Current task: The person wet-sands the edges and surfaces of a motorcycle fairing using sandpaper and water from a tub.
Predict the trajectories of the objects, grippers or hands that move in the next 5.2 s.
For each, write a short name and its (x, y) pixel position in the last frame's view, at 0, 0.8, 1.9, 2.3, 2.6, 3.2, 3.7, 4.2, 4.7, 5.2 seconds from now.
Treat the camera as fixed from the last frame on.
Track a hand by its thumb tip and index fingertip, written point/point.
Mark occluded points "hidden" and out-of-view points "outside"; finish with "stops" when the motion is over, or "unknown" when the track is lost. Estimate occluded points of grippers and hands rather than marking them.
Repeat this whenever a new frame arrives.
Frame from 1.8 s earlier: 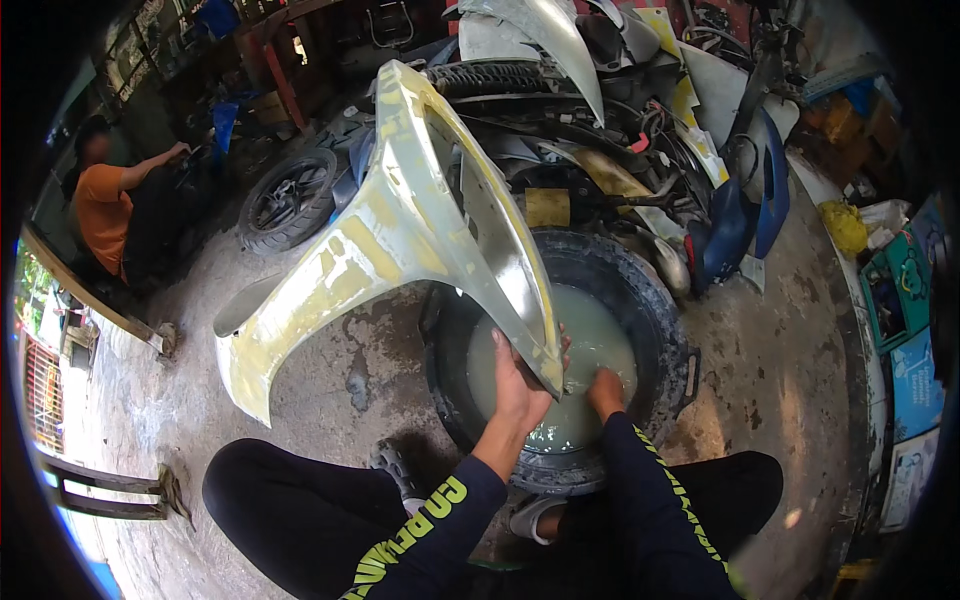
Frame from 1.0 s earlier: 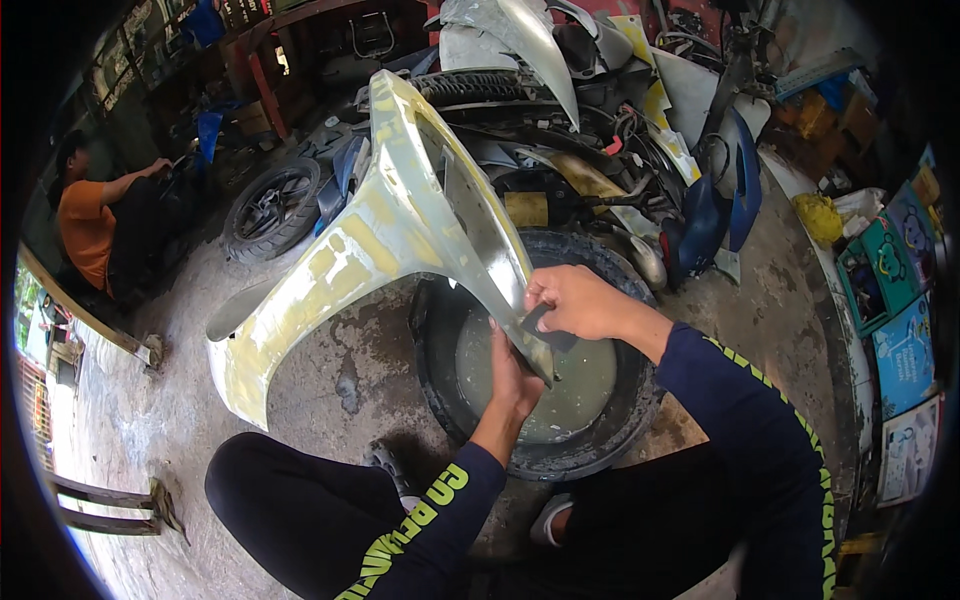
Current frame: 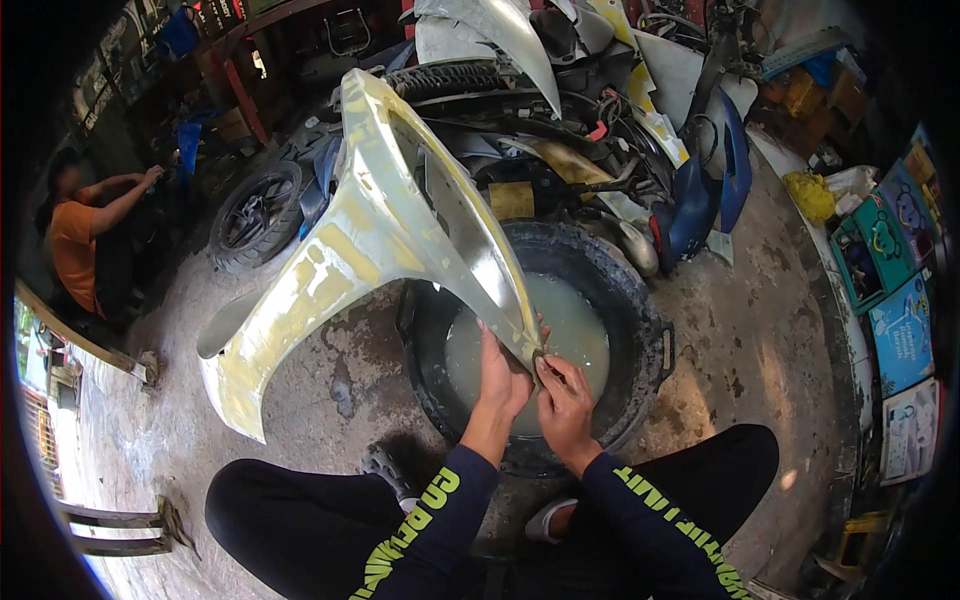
folded dark sandpaper piece: (543, 364) hidden (566, 355) (554, 362) (553, 361) (544, 373) (555, 365) stops
right hand: (547, 383)/(540, 355) (540, 392)/(532, 362) (566, 355)/(564, 342) (543, 378)/(552, 351) (545, 380)/(554, 351) (534, 391)/(539, 366) (558, 365)/(554, 354) (549, 363)/(556, 359) (561, 358)/(560, 351) (550, 353)/(565, 351)

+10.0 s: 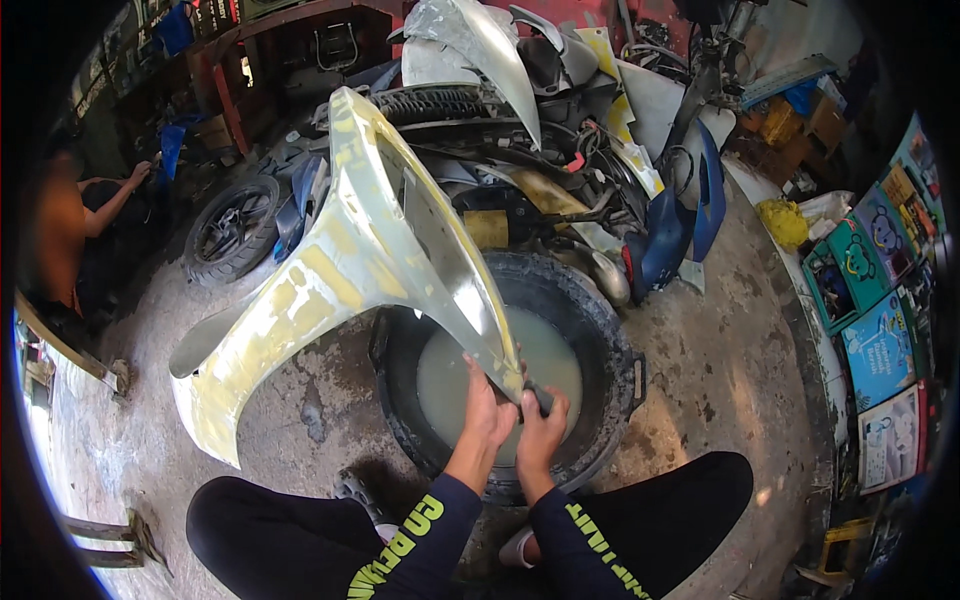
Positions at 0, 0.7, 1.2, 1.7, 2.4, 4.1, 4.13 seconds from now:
folded dark sandpaper piece: (538, 397) (549, 362) (541, 404) (534, 316) (518, 367) (492, 308) (491, 304)
right hand: (526, 385)/(542, 379) (536, 354)/(541, 350) (538, 397)/(535, 391) (528, 312)/(526, 312) (499, 358)/(522, 362) (478, 302)/(512, 309) (479, 310)/(513, 318)

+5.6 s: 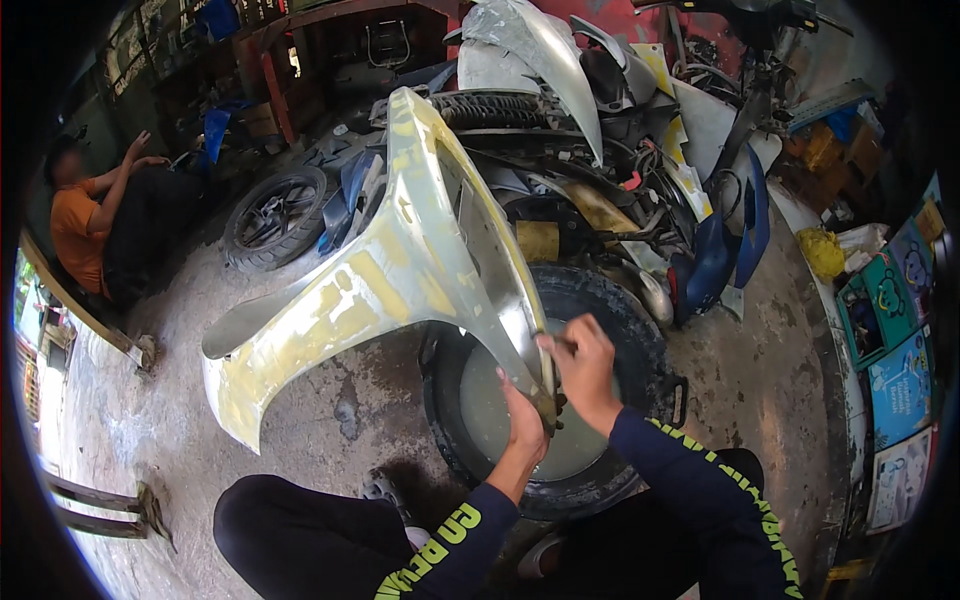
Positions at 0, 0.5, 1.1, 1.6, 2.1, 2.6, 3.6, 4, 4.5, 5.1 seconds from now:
folded dark sandpaper piece: (557, 343) (559, 341) (556, 351) (560, 351) (562, 371) (561, 374) (559, 372) (557, 391) (565, 346) (556, 341)
right hand: (541, 345)/(571, 353) (542, 349)/(570, 358) (544, 358)/(571, 364) (549, 355)/(570, 359) (549, 367)/(576, 374) (547, 367)/(573, 377) (544, 365)/(568, 375) (542, 374)/(567, 383) (549, 352)/(574, 361) (544, 349)/(573, 360)

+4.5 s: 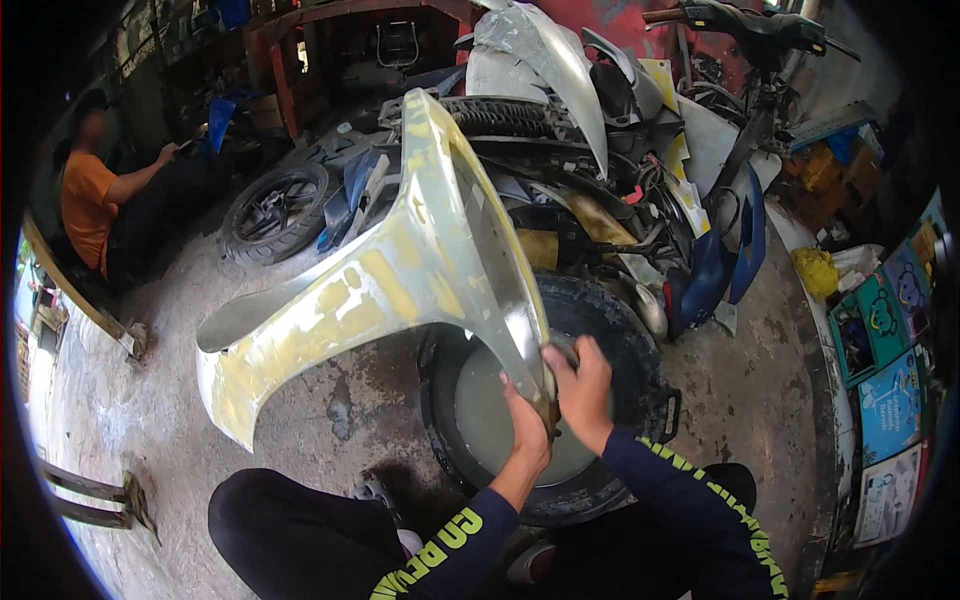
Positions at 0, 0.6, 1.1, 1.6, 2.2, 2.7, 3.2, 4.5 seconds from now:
folded dark sandpaper piece: (562, 352) (554, 347) (552, 365) (547, 382) (554, 382) (557, 379) (555, 354) (551, 386)
right hand: (546, 357)/(571, 367) (542, 354)/(570, 366) (538, 367)/(563, 376) (535, 364)/(557, 374) (538, 369)/(565, 387) (540, 367)/(565, 384) (540, 362)/(572, 380) (538, 375)/(567, 388)

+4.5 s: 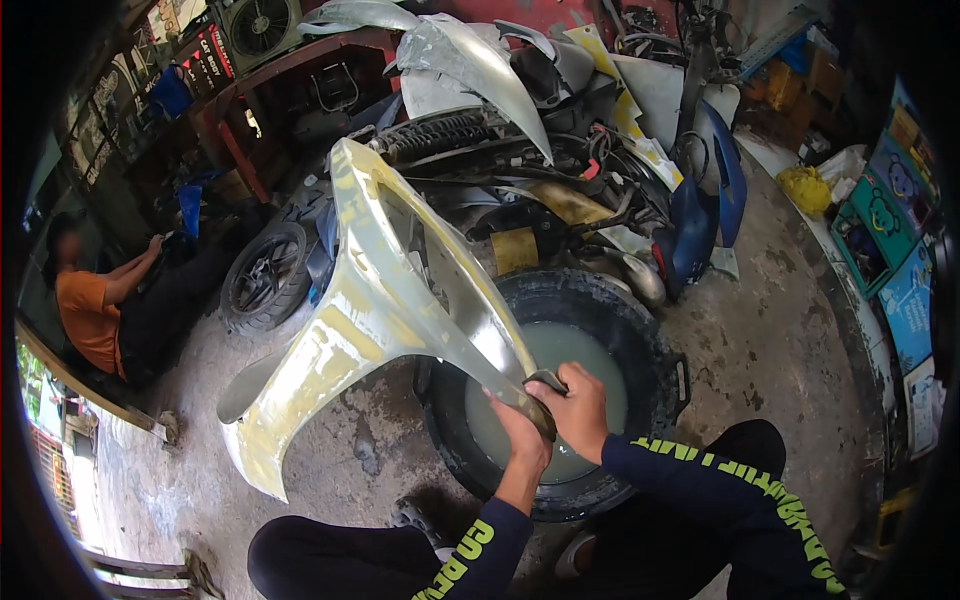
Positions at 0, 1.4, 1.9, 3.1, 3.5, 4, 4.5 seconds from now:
yellow and grey motorcycle fairing: (384, 319) (385, 320) (387, 319) (399, 315) (396, 313) (402, 312) (398, 319)
folded dark sandpaper piece: (547, 382) (551, 395) (555, 394) (540, 338) (527, 325) (527, 312) (533, 333)
right hand: (531, 374)/(564, 381) (534, 383)/(559, 383) (540, 384)/(563, 386) (521, 335)/(548, 339) (514, 333)/(542, 336) (513, 328)/(546, 333) (513, 324)/(544, 328)

